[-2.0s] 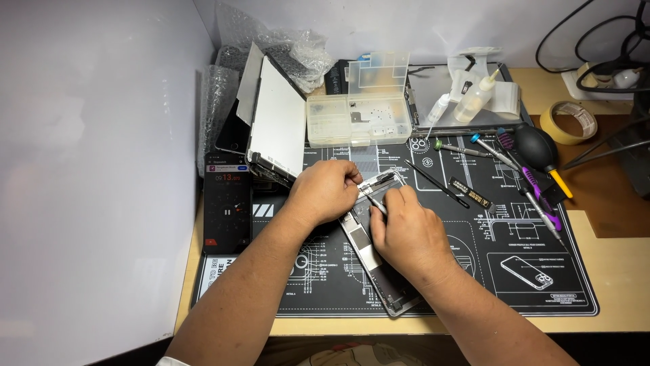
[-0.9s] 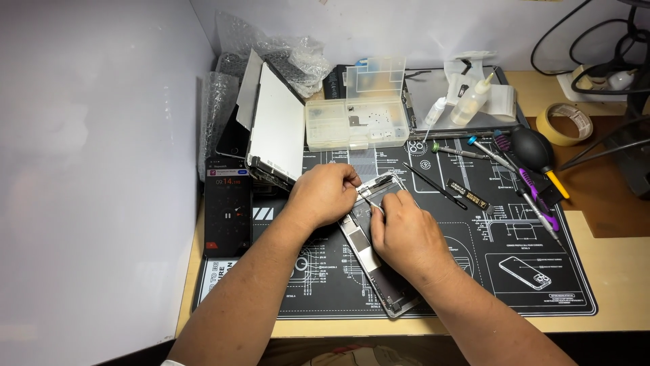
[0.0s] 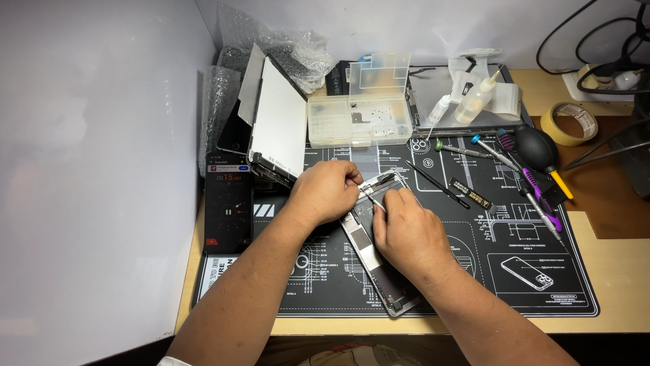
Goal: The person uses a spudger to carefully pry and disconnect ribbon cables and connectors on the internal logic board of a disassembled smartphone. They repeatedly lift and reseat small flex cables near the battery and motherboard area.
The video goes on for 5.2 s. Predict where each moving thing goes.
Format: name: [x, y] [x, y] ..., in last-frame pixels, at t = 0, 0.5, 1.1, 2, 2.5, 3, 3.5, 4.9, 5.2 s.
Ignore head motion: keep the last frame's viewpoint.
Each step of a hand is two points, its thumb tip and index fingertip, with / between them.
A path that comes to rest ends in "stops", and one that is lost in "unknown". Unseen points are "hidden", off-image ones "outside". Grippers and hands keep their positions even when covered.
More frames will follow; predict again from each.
opened tablet chassis with battery: [391, 244] [391, 244] [391, 244] [390, 243] [390, 244] [401, 242] [401, 242] [409, 233] [414, 230]
slim silver pry tool: [376, 203] [375, 204] [376, 205] [377, 205] [383, 206] [420, 130] hidden [457, 152] hidden
left hand: [351, 183]/[358, 185] [350, 183]/[357, 185] [350, 183]/[357, 185] [350, 184]/[358, 186] [351, 184]/[358, 187] [350, 182]/[359, 186] [351, 183]/[358, 186] [363, 180]/[366, 177] [368, 170]/[381, 162]
right hand: [380, 210]/[389, 214] [378, 209]/[388, 214] [375, 212]/[388, 213] [380, 210]/[389, 211] [383, 213]/[393, 212] [431, 144]/[423, 129] [420, 153]/[406, 137] [455, 161]/[457, 153] [438, 170]/[429, 149]

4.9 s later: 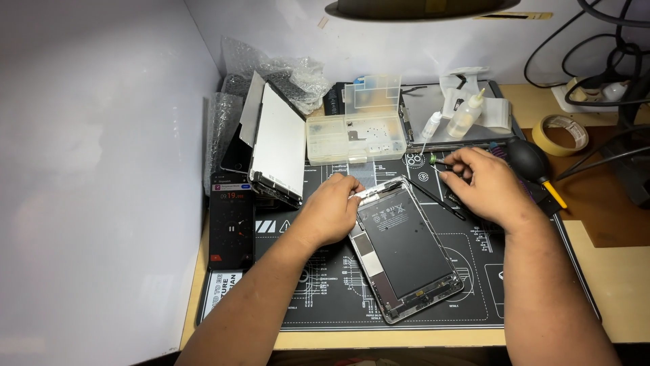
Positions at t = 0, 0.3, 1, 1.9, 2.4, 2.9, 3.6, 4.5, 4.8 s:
opened tablet chassis with battery: [403, 247] [407, 244] [392, 226] [394, 228] [410, 239] [418, 236] [413, 241] [389, 218] [401, 158]
left hand: [357, 196]/[360, 193] [360, 187]/[372, 179] [338, 152]/[374, 157] [382, 199]/[373, 163] [362, 180]/[369, 161] [355, 177]/[369, 168] [355, 177]/[369, 167] [335, 157]/[363, 156] [287, 148]/[344, 155]
right hand: [445, 176]/[447, 167] [427, 185]/[419, 165] [431, 183]/[428, 159] [440, 188]/[439, 173] [435, 176]/[430, 167] [430, 175]/[420, 170] [432, 176]/[421, 169] [438, 174]/[431, 156] [465, 151]/[473, 131]

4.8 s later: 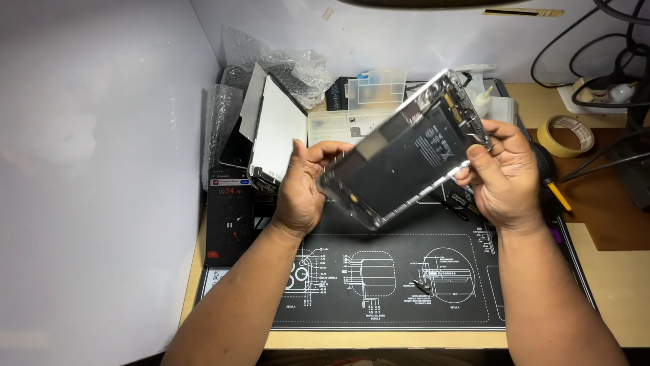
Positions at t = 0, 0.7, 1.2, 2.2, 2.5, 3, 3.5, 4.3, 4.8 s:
opened tablet chassis with battery: [408, 155] [388, 196] [391, 230] [402, 189] [393, 202] [388, 218] [383, 241] stops
black tweezers: [454, 209] [454, 209] [454, 209] [454, 209] [454, 209] [454, 209] [454, 209] [454, 209] [410, 174]
left hand: [293, 141]/[351, 150] [358, 167]/[349, 149] [349, 160]/[359, 175] [336, 154]/[355, 161] [327, 149]/[343, 156] [338, 156]/[348, 184] [359, 187]/[363, 171] [363, 188]/[364, 179] [366, 187]/[361, 184]
right hand: [473, 148]/[482, 128] [455, 161]/[426, 157] [434, 184]/[428, 200] [473, 169]/[462, 167] [461, 202]/[450, 196] [456, 229]/[455, 225] [416, 227]/[413, 229] [450, 188]/[447, 181] [417, 178]/[417, 176]

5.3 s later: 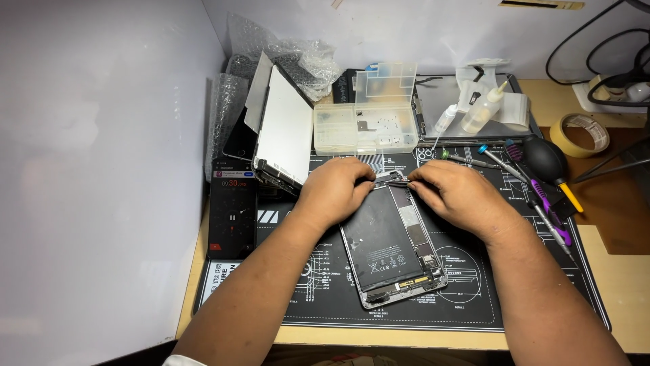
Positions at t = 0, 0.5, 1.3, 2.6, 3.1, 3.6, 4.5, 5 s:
black tweezers: [408, 184] [400, 184] [393, 186] [390, 186] [386, 187] [386, 185] [396, 186] [387, 189]
left hand: [368, 185]/[371, 179] [367, 200]/[362, 176] [371, 201]/[374, 184] [370, 203]/[373, 192] stops

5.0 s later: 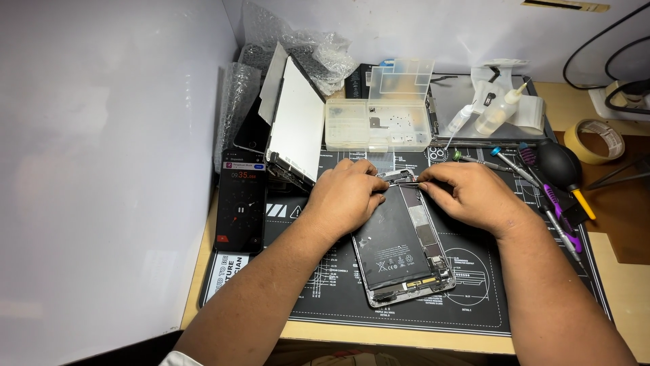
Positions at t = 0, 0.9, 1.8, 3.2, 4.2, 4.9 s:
left hand: [380, 199]/[384, 189] [380, 199]/[384, 189] [392, 177]/[390, 171] stops
right hand: [424, 184]/[418, 180] [420, 188]/[413, 184] [433, 188]/[428, 183] [430, 184]/[423, 179] [427, 182]/[422, 181] [425, 185]/[429, 187]

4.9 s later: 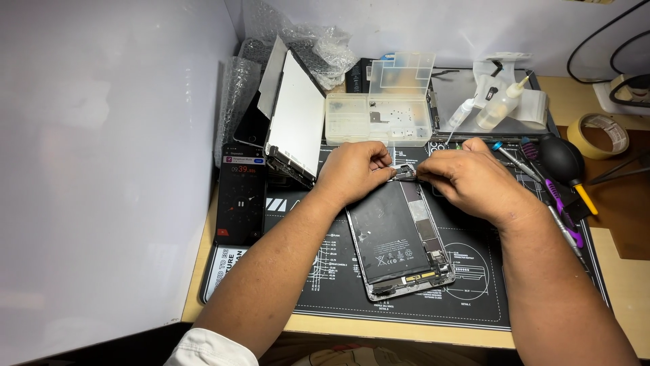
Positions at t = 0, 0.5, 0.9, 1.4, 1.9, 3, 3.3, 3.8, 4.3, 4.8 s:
black tweezers: [410, 177] [415, 179] [429, 163] [416, 173] [414, 175] [413, 175] [412, 174] [414, 173] [413, 173] [408, 173]
left hand: [389, 174]/[389, 164] [386, 165]/[389, 166] [392, 182]/[398, 170] [400, 221]/[395, 180] [410, 228]/[393, 190] [410, 227]/[393, 189] [410, 227]/[393, 189] [381, 186]/[378, 164] [381, 172]/[382, 169] [382, 171]/[380, 170]
right hand: [423, 180]/[426, 183] [425, 182]/[422, 180] [441, 168]/[435, 164] [430, 179]/[423, 171] [425, 179]/[422, 173] [426, 176]/[421, 173] [425, 176]/[420, 173] [427, 174]/[421, 170] [428, 173]/[421, 170] [419, 176]/[417, 171]

